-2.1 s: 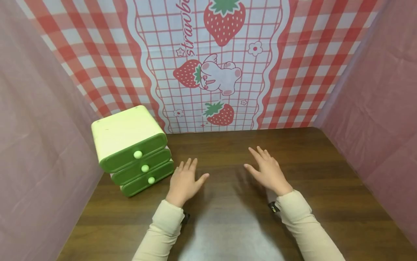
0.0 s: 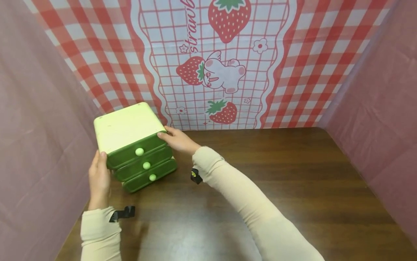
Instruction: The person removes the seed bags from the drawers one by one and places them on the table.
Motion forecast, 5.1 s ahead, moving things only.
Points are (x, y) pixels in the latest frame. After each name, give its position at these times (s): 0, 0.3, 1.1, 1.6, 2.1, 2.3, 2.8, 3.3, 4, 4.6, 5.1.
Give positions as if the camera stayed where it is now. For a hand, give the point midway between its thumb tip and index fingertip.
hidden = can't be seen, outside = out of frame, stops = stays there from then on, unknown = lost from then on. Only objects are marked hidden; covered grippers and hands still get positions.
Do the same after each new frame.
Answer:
green three-drawer cabinet: (135, 146) (135, 146) (148, 147) (165, 146) (181, 145) (189, 145) (209, 143) (221, 143) (225, 142) stops
green drawer with round knob: (137, 150) (138, 151) (150, 154) (167, 154) (183, 153) (191, 152) (209, 151) (221, 152) (226, 150) stops
left hand: (106, 149) (106, 148) (119, 150) (137, 147) (154, 144) (162, 143) (181, 139) (194, 138) (198, 137) (198, 137) (198, 131)
right hand: (165, 129) (164, 131) (182, 135) (199, 136) (216, 138) (224, 139) (243, 142) (257, 144) (262, 144) (267, 142) (247, 151)

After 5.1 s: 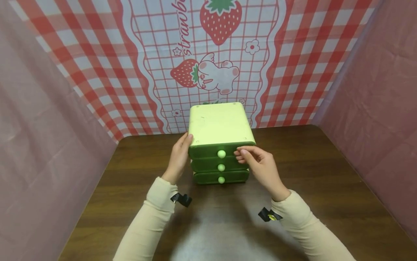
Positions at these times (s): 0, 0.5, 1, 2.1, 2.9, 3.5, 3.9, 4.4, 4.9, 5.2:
green drawer with round knob: (222, 152) (222, 152) (222, 152) (224, 165) (225, 173) (226, 176) stops
right hand: (242, 150) (225, 156) (223, 155) (225, 175) (227, 190) (228, 197) (229, 199) (229, 201) (230, 202) (239, 203)

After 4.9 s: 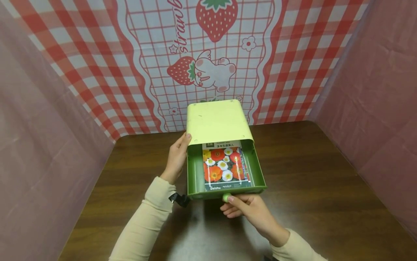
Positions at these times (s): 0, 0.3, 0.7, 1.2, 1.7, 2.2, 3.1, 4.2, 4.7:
right hand: (229, 199) (238, 200) (260, 188) (259, 159) (233, 159) (225, 167) (223, 165) (223, 161) (222, 161)

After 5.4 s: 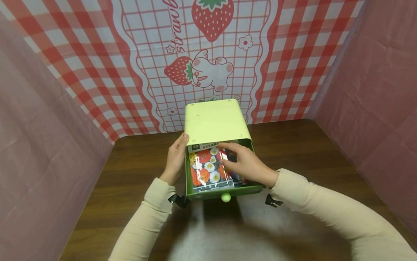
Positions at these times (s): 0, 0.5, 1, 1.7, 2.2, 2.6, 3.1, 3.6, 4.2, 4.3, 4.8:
orange and white poppy seed bag: (210, 167) (208, 168) (209, 168) (212, 165) (217, 164) (222, 169) (232, 176) (259, 130) (277, 114) (276, 116) (268, 128)
right hand: (222, 153) (229, 150) (227, 163) (228, 162) (231, 158) (237, 162) (248, 168) (275, 129) (291, 114) (289, 115) (282, 128)

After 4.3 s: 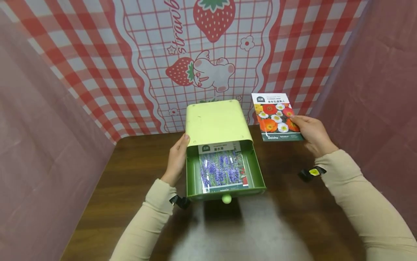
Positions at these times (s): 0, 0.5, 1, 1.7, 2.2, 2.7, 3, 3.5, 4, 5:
orange and white poppy seed bag: (278, 117) (269, 129) (262, 141) (261, 148) stops
right hand: (291, 116) (284, 129) (275, 140) (270, 146) (272, 150) (270, 152) (269, 153) (269, 153) (268, 154) (263, 125)

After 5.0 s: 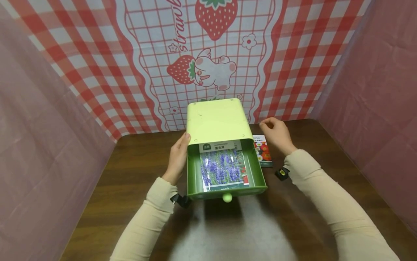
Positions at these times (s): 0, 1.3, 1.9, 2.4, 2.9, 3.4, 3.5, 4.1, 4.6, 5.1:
purple lavender seed bag: (221, 166) (221, 166) (220, 167) (219, 167) (216, 167) (210, 167) stops
right hand: (264, 124) (228, 159) (230, 162) (229, 162) (226, 161) (227, 154) (227, 153) (231, 152) (226, 163) (231, 164)

